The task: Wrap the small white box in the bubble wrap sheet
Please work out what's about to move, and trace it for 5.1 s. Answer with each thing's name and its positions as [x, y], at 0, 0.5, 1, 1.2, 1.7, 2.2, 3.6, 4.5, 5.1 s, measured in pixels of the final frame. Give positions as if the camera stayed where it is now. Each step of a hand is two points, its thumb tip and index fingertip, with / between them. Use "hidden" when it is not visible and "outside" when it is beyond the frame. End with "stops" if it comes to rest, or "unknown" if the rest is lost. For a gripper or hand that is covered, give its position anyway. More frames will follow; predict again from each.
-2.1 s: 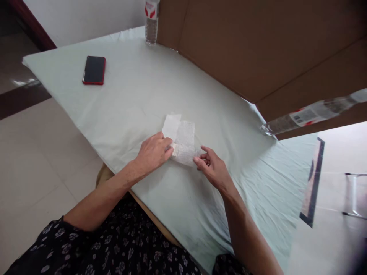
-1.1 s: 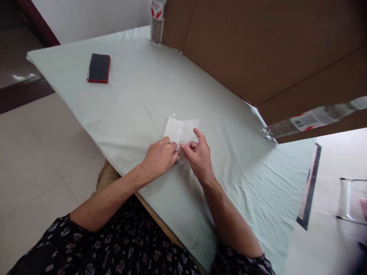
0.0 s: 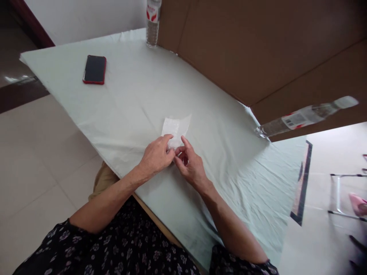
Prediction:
small white box with red logo: hidden hidden hidden hidden hidden hidden [169, 158] [167, 151] [167, 150]
bubble wrap sheet: [175, 133] [176, 135] [173, 138] [172, 139] [173, 137] [171, 136] [170, 155] [168, 143] [168, 144]
left hand: [171, 149]/[173, 137] [174, 150]/[176, 142] [171, 151]/[170, 153] [171, 151]/[176, 140] [172, 151]/[172, 151] [172, 151]/[171, 153] [162, 155]/[170, 149] [168, 145]/[167, 130] [168, 145]/[166, 130]
right hand: [176, 157]/[179, 135] [182, 155]/[184, 135] [183, 132]/[173, 126] [177, 132]/[166, 127] [179, 126]/[183, 122] [173, 122]/[179, 124] [175, 161]/[171, 162] [168, 149]/[172, 131] [168, 127]/[169, 123]

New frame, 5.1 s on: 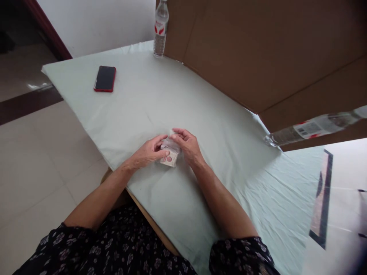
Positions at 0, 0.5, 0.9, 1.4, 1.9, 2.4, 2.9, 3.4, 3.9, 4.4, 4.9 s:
small white box with red logo: [169, 157] [170, 154] [170, 153] [168, 153] [169, 152] [170, 151] [172, 146] [172, 147] [173, 149] [166, 164] [166, 159]
left hand: [170, 152]/[169, 136] [167, 145]/[166, 134] [165, 152]/[167, 148] [166, 152]/[167, 148] [156, 153]/[156, 141] [164, 156]/[168, 131] [163, 150]/[161, 130] [166, 148]/[166, 137] [167, 151]/[165, 133] [168, 151]/[168, 135] [162, 143]/[170, 137]
right hand: [171, 135]/[172, 130] [172, 131]/[174, 128] [171, 133]/[172, 131] [172, 149]/[168, 147] [184, 162]/[189, 144] [168, 160]/[171, 135] [178, 152]/[183, 133] [175, 144]/[172, 145] [178, 129]/[176, 133] [182, 113]/[183, 119] [169, 146]/[179, 150]

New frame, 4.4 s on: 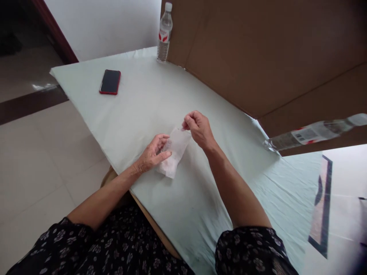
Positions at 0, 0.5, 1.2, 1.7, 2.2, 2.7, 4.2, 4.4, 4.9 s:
small white box with red logo: [169, 164] [169, 159] [169, 159] [169, 159] [169, 159] [169, 153] [222, 157] stops
bubble wrap sheet: [174, 151] [171, 149] [174, 146] [172, 141] [171, 147] [167, 153] [174, 146] [169, 147] [169, 147]
left hand: [171, 152]/[170, 137] [165, 144]/[172, 139] [165, 146]/[164, 137] [147, 132]/[146, 127] [156, 149]/[159, 139] [153, 152]/[153, 146] [161, 149]/[165, 143] [163, 159]/[163, 145] [161, 165]/[159, 140]
right hand: [185, 116]/[185, 122] [170, 147]/[180, 152] [181, 139]/[182, 143] [198, 137]/[198, 137] [184, 161]/[175, 157] [172, 160]/[172, 145] [186, 152]/[188, 140] [176, 153]/[176, 141] [210, 154]/[217, 144]

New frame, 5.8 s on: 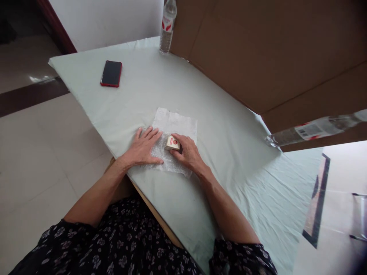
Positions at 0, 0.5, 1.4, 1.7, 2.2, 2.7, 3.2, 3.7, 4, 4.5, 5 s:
small white box with red logo: [173, 144] [174, 144] [177, 142] [176, 145] [174, 147] hidden hidden hidden hidden [178, 147] [180, 148]
bubble wrap sheet: [172, 141] [172, 141] [176, 130] [176, 133] [176, 130] [175, 132] [173, 132] [178, 130] [181, 131] [185, 138] [184, 137]
left hand: [163, 160]/[162, 132] [158, 171]/[161, 144] [172, 138]/[171, 141] [173, 140]/[170, 144] [172, 141]/[171, 141] [155, 137]/[154, 132] [157, 138]/[151, 140] [165, 138]/[163, 137] [169, 140]/[171, 140] [172, 144]/[175, 145] [174, 145]/[174, 146]
right hand: [172, 150]/[170, 136] [175, 171]/[175, 152] [181, 140]/[182, 143] [181, 142]/[182, 145] [181, 145]/[178, 144] [177, 147]/[170, 144] [176, 146]/[170, 145] [177, 146]/[170, 145] [174, 148]/[174, 144] [200, 155]/[202, 151] [186, 144]/[200, 133]

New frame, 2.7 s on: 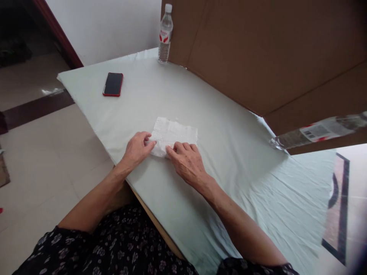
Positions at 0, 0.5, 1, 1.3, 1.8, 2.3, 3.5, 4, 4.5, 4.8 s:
bubble wrap sheet: [174, 137] [172, 138] [177, 136] [179, 136] [184, 143] [184, 142] [177, 140] [177, 141] [178, 142] [176, 146]
left hand: [154, 143]/[153, 138] [155, 145]/[150, 147] [163, 144]/[161, 143] [168, 146]/[169, 146] [171, 150]/[173, 151] [172, 151]/[173, 152] [172, 152]/[175, 148] [173, 152]/[177, 145] [174, 151]/[179, 148] [172, 151]/[170, 135]
right hand: [176, 153]/[169, 150] [174, 152]/[169, 151] [176, 152]/[169, 151] [173, 154]/[172, 150] [199, 160]/[201, 156] [185, 150]/[199, 138] [185, 149]/[185, 134] [178, 133]/[181, 134] [177, 130]/[179, 129] [177, 140]/[177, 141]

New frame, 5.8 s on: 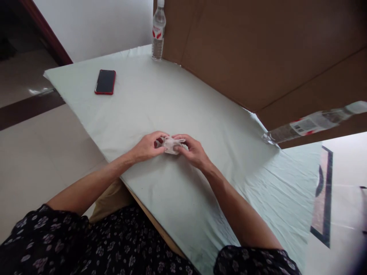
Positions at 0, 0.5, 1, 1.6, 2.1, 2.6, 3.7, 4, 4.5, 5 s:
small white box with red logo: [171, 147] [169, 153] [169, 153] [169, 155] [170, 155] [169, 154] [168, 154] [168, 153] [166, 145] [167, 144]
left hand: [164, 148]/[168, 141] [168, 141]/[165, 137] [166, 141]/[166, 138] [166, 142]/[167, 143] [165, 145]/[165, 146] [166, 144]/[165, 144] [169, 150]/[165, 127] [170, 150]/[165, 127] [165, 141]/[162, 126] [163, 142]/[162, 126]
right hand: [174, 148]/[173, 143] [179, 143]/[180, 135] [170, 153]/[174, 142] [169, 156]/[173, 142] [169, 160]/[168, 145] [168, 155]/[174, 133] [175, 134]/[174, 135] [170, 131]/[172, 135] [168, 139]/[163, 140] [169, 151]/[170, 134]

